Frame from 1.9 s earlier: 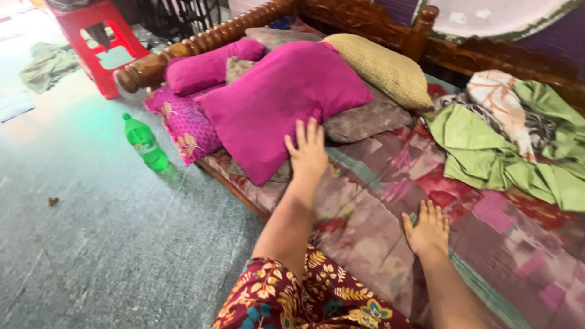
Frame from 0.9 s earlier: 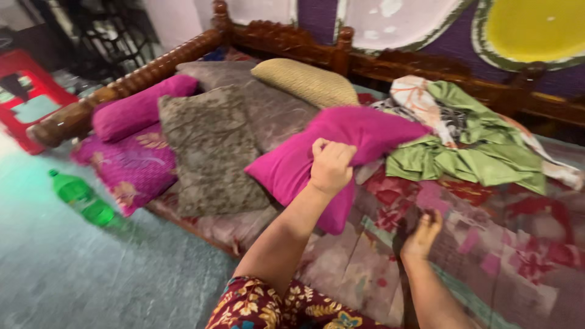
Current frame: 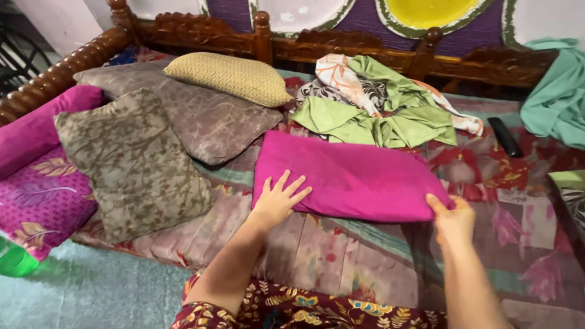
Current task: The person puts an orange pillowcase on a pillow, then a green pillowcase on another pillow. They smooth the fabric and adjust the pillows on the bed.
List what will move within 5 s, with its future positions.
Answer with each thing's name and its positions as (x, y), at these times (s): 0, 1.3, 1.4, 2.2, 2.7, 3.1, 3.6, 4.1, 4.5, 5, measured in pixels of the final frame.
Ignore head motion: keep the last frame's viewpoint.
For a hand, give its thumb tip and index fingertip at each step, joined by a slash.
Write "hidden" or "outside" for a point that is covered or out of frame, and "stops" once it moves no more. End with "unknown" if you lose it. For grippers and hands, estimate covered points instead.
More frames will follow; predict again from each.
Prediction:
magenta pillow: (349, 179) (358, 195) stops
green satin pillowcase: (416, 126) (416, 126) (416, 126) (416, 126) (416, 126) (416, 126) (416, 126) (416, 126) (458, 64) (346, 151)
green pillowcase with floral panel: (334, 119) (334, 119) (334, 119) (334, 119) (342, 115) (358, 89) (332, 108) stops
left hand: (290, 213)/(310, 188) (340, 175)/(330, 153) (339, 175)/(329, 154) (343, 149)/(333, 142) (330, 135)/(327, 129) (343, 45)/(346, 35) (303, 44)/(297, 42) (383, 148)/(388, 142) (426, 51)/(418, 36) (278, 151)/(274, 146)
right hand: (429, 196)/(437, 196) (368, 177)/(387, 161) (368, 176)/(388, 161) (369, 167)/(388, 155) (373, 167)/(391, 156) (372, 169)/(389, 158) (371, 171)/(388, 160) (376, 171)/(393, 160) (375, 170)/(392, 159) (377, 172)/(401, 157)

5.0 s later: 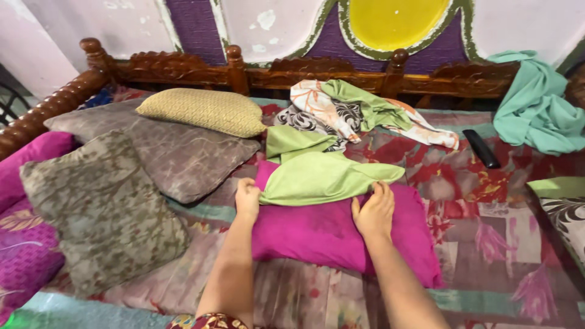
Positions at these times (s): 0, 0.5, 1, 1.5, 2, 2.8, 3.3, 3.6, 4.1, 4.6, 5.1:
green satin pillowcase: (324, 178) (332, 179) (325, 185) (282, 163) (305, 143) (293, 161) (280, 148) (316, 146) (278, 122) (275, 164) (315, 189)
left hand: (256, 182)/(253, 177) (330, 169)/(340, 151) (308, 224)/(314, 217) (230, 138)/(224, 129) (277, 102)/(271, 102) (254, 177)/(241, 166) (313, 177)/(309, 179) (355, 111)/(350, 119) (203, 80)/(204, 77) (285, 195)/(287, 191) (270, 176)/(258, 167)
right hand: (355, 199)/(377, 183) (355, 204)/(378, 178) (361, 207)/(364, 193) (399, 143)/(396, 147) (348, 186)/(348, 180) (313, 244)/(322, 211) (388, 248)/(421, 227) (388, 241)/(409, 221) (385, 239)/(402, 218) (382, 239)/(401, 218) (366, 207)/(354, 201)

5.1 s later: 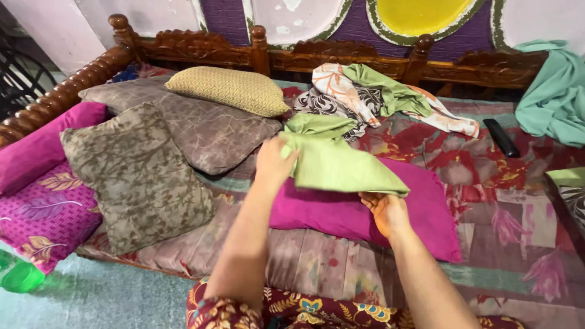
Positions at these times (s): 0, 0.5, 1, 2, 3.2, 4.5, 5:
magenta pillow: (361, 208) (361, 208) (361, 208) (361, 208) (361, 208) (393, 187) (525, 124)
green satin pillowcase: (336, 166) (329, 175) (329, 155) (355, 173) (289, 153) (289, 145) (295, 155)
left hand: (297, 150)/(285, 142) (317, 196)/(304, 201) (333, 179)/(305, 151) (243, 172)/(245, 162) (332, 172)/(323, 159) (341, 181)/(336, 168) (351, 204)/(340, 188)
right hand: (385, 184)/(372, 180) (390, 182)/(405, 172) (373, 153)/(365, 143) (428, 145)/(423, 145) (359, 191)/(362, 185) (464, 168)/(466, 162) (525, 108)/outside

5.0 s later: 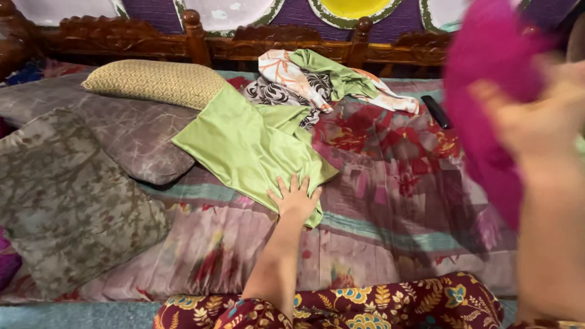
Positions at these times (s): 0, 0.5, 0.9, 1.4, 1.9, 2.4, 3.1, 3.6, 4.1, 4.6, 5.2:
magenta pillow: (494, 101) (420, 205) (421, 206) (429, 220) (432, 221) (436, 215) (427, 217) (424, 217) (423, 212) (419, 211) (414, 205)
green satin pillowcase: (251, 146) (251, 146) (251, 146) (256, 148) (256, 146) (254, 140) (276, 147) (281, 150) (279, 148) (278, 146) (278, 143)
left hand: (319, 191)/(306, 176) (320, 201)/(311, 177) (321, 196)/(310, 176) (324, 186)/(317, 166) (324, 167)/(321, 169) (339, 150)/(336, 149) (338, 183)/(337, 180) (314, 222)/(312, 215) (315, 219)/(306, 217) (323, 208)/(318, 201) (325, 202)/(320, 203)
right hand: (481, 83)/(529, 66) (359, 155)/(362, 152) (359, 155)/(376, 149) (356, 181)/(365, 163) (359, 179)/(366, 164) (362, 179)/(367, 164) (366, 161)/(366, 159) (365, 163)/(370, 154) (351, 248)/(348, 218) (337, 211)/(336, 193) (329, 194)/(330, 176)

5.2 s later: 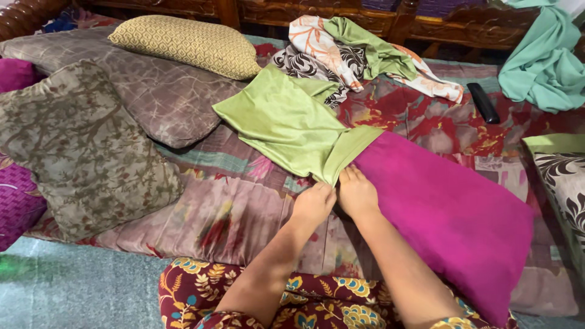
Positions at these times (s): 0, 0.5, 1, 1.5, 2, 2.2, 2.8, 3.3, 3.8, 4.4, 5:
magenta pillow: (430, 208) (437, 208) (429, 195) (426, 212) (436, 219) (437, 221) (431, 221) (428, 217) (414, 201) (420, 212) (425, 193)
green satin pillowcase: (292, 125) (294, 129) (292, 134) (286, 133) (281, 128) (282, 128) (281, 130) (290, 131) (305, 133) (311, 140) (298, 129)
left hand: (334, 192)/(329, 193) (351, 201)/(346, 200) (342, 209)/(347, 188) (342, 164)/(335, 150) (354, 126)/(355, 122) (355, 129)/(356, 125) (356, 142)/(355, 140) (383, 146)/(384, 143) (339, 187)/(340, 181) (333, 214)/(324, 201) (339, 208)/(336, 179)
right hand: (340, 185)/(343, 166) (358, 192)/(365, 168) (406, 144)/(424, 149) (380, 164)/(400, 149) (375, 178)/(386, 162) (369, 185)/(391, 152) (356, 169)/(371, 157) (373, 158)/(381, 152) (391, 140)/(402, 145) (386, 164)/(399, 151) (379, 179)/(399, 176)

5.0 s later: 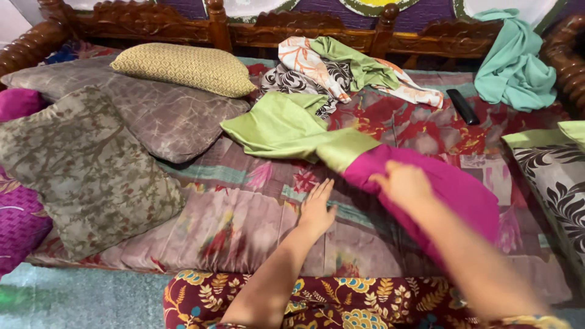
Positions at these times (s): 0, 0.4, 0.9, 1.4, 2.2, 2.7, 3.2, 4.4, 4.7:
magenta pillow: (416, 187) (426, 166) (433, 161) (429, 156) (415, 177) (412, 177) (418, 180) (416, 197) (417, 196)
green satin pillowcase: (292, 134) (311, 117) (310, 132) (309, 127) (307, 128) (305, 128) (313, 127) (298, 119) (313, 126)
left hand: (335, 208)/(331, 181) (354, 180)/(342, 152) (348, 192)/(334, 175) (361, 158)/(344, 145) (335, 163)/(325, 162) (330, 157)/(329, 155) (346, 173)/(343, 171) (339, 138)/(341, 130) (370, 166)/(373, 161)
right hand: (372, 177)/(391, 174) (430, 106)/(440, 107) (423, 131)/(433, 123) (485, 181)/(494, 187) (344, 186)/(354, 150) (356, 169)/(359, 154) (352, 174)/(355, 149) (354, 178)/(368, 154) (358, 175)/(365, 169)

